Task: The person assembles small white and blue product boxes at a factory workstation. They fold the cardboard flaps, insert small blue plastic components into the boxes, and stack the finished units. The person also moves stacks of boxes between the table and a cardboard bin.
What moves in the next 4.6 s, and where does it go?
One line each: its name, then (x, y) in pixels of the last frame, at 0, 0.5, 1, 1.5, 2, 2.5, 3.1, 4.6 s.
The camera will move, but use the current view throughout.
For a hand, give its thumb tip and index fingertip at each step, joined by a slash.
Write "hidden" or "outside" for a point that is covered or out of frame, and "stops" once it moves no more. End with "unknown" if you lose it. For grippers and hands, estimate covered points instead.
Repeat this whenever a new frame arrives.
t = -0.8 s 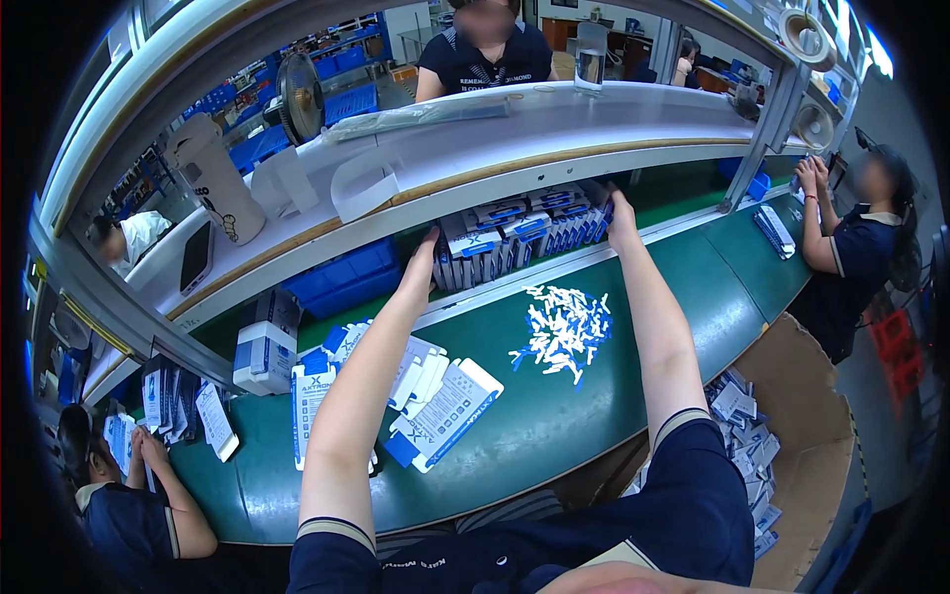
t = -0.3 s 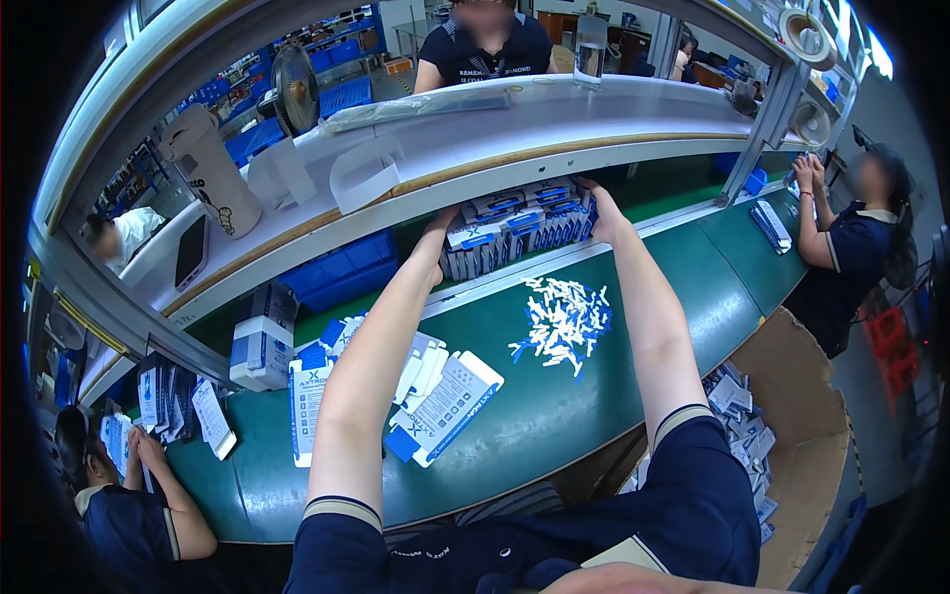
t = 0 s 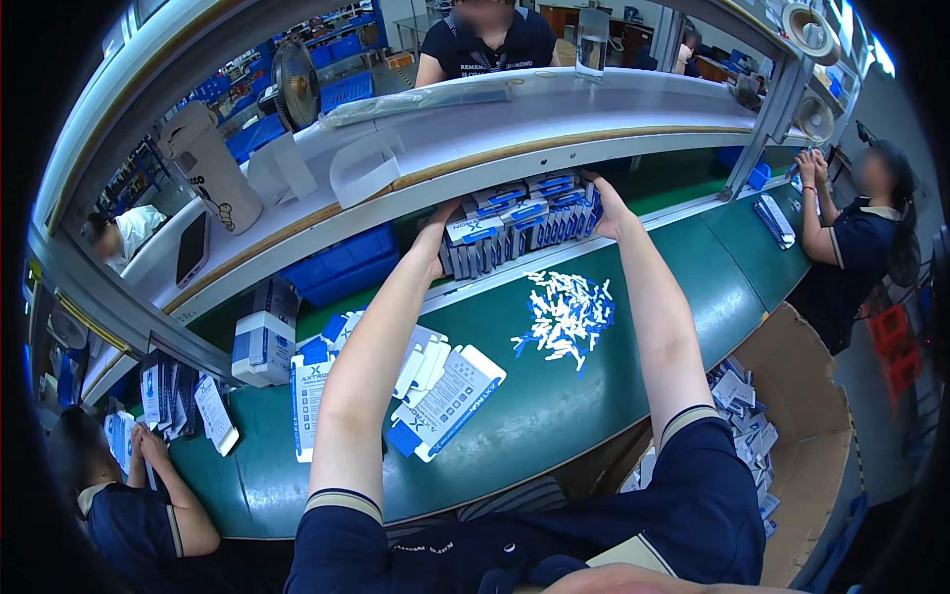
stack of white and blue product boxes: (521, 226) (529, 232) (548, 239) (568, 257) (654, 302) (746, 450) hidden hidden
left hand: (458, 192)/(472, 208) (469, 205)/(486, 216) (490, 214)/(504, 225) (510, 239)/(516, 245) (624, 282)/(612, 273) (724, 432)/(709, 426) (487, 535)/(502, 490) (439, 447)/(418, 410)
right hand: (586, 172)/(564, 183) (594, 181)/(574, 194) (617, 191)/(598, 205) (649, 222)/(625, 231) (741, 282)/(715, 284) (790, 512)/(783, 511) (667, 435)/(674, 438) (420, 349)/(442, 314)

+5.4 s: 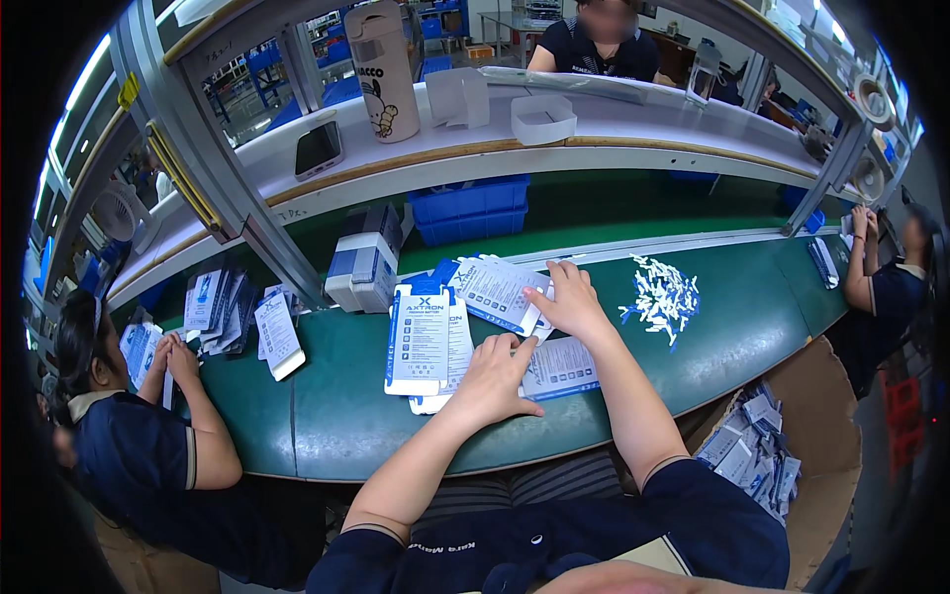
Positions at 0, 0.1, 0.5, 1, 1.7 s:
flat white and blue cardboard box: (558, 368) (559, 371) (554, 333) (505, 261) (498, 296)
left hand: (538, 411)/(533, 341) (539, 414)/(533, 341) (521, 353)/(513, 326) (484, 308)/(470, 269) (453, 314)/(474, 299)
right hand: (527, 294)/(553, 263) (528, 291)/(554, 261) (578, 242)/(586, 235) (545, 259)/(535, 251) (539, 291)/(540, 240)

